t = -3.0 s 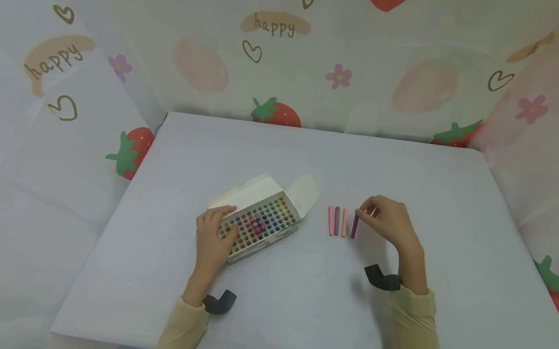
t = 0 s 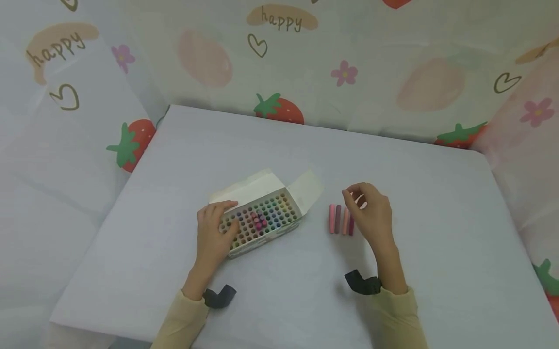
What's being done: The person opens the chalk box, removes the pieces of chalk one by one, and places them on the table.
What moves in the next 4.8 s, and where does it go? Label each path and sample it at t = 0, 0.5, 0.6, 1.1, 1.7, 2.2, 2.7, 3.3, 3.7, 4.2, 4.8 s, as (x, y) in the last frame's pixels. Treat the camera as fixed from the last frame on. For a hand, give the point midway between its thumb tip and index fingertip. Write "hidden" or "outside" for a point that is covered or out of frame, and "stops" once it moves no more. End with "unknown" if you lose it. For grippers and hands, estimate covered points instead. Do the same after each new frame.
dark magenta chalk stick: hidden hidden hidden (265, 224) (264, 223) (265, 221) (278, 216) (326, 203) (342, 204) (357, 212) (367, 224)
right hand: (338, 191) (307, 201) (296, 205) (268, 220) (265, 220) (264, 218) (282, 205) (326, 192) (341, 193) (353, 200) (363, 209)

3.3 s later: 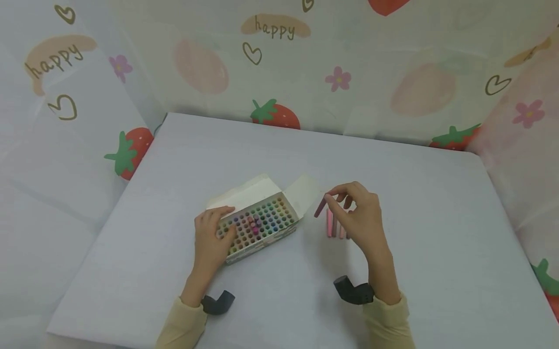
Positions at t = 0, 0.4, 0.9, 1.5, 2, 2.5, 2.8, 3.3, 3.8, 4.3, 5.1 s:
dark magenta chalk stick: (321, 207) (336, 207) (352, 215) (362, 226) (358, 228) stops
right hand: (322, 195) (337, 196) (349, 203) (359, 211) (356, 212) (352, 210) (351, 212) (351, 197) (337, 190) (298, 198) (260, 220)

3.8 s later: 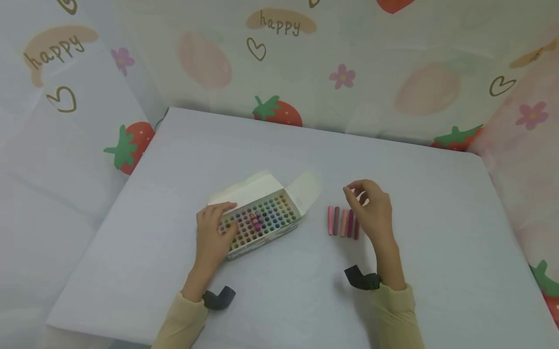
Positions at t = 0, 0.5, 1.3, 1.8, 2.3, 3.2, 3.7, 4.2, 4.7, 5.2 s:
grayish purple chalk stick: hidden hidden (261, 219) (260, 220) (261, 219) (259, 216) (270, 210) (294, 205) (322, 202) (347, 208)
right hand: (339, 188) (301, 196) (262, 217) (261, 217) (262, 213) (261, 213) (274, 204) (299, 197) (325, 194) (350, 197)

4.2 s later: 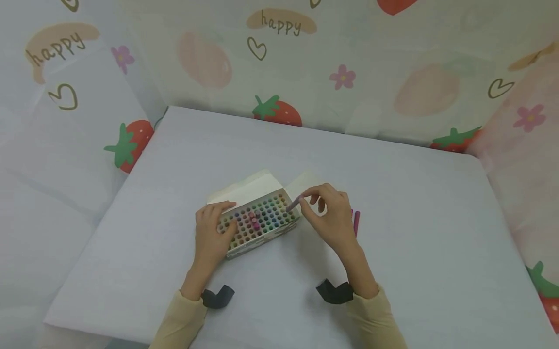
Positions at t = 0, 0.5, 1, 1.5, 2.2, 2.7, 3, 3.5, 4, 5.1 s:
grayish purple chalk stick: (293, 205) (321, 202) (346, 208) (362, 218) (362, 227) stops
right hand: (298, 196) (324, 194) (349, 196) (361, 204) (360, 211) (359, 211) (357, 212) (358, 204) (348, 191) (281, 197)

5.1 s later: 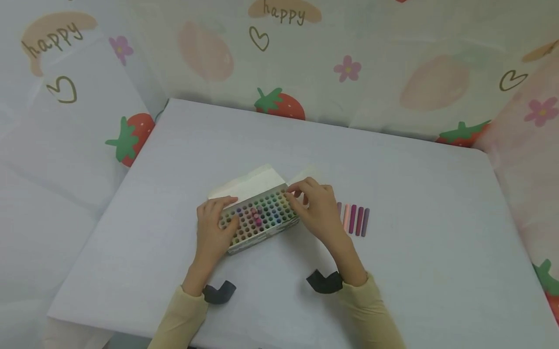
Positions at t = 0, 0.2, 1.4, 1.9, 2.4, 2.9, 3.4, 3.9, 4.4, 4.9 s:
purple chalk stick: hidden hidden (258, 207) (262, 203) (284, 197) (312, 191) (335, 192) (349, 195) (369, 208) (373, 224)
right hand: (284, 193) (272, 200) (259, 204) (265, 196) (287, 190) (315, 184) (340, 182) (354, 186) (370, 197) (373, 209)

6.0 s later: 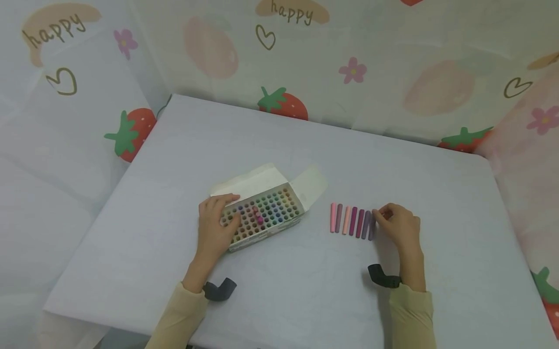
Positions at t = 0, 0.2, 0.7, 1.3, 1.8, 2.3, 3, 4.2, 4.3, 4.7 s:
bright pinkish purple chalk stick: (259, 220) (259, 220) (259, 220) (259, 220) (259, 220) (259, 220) (259, 220) (264, 215) (266, 214) (286, 207)
right hand: (368, 211) (368, 212) (369, 205) (357, 192) (339, 189) (305, 196) (266, 215) (267, 208) (269, 207) (287, 200)

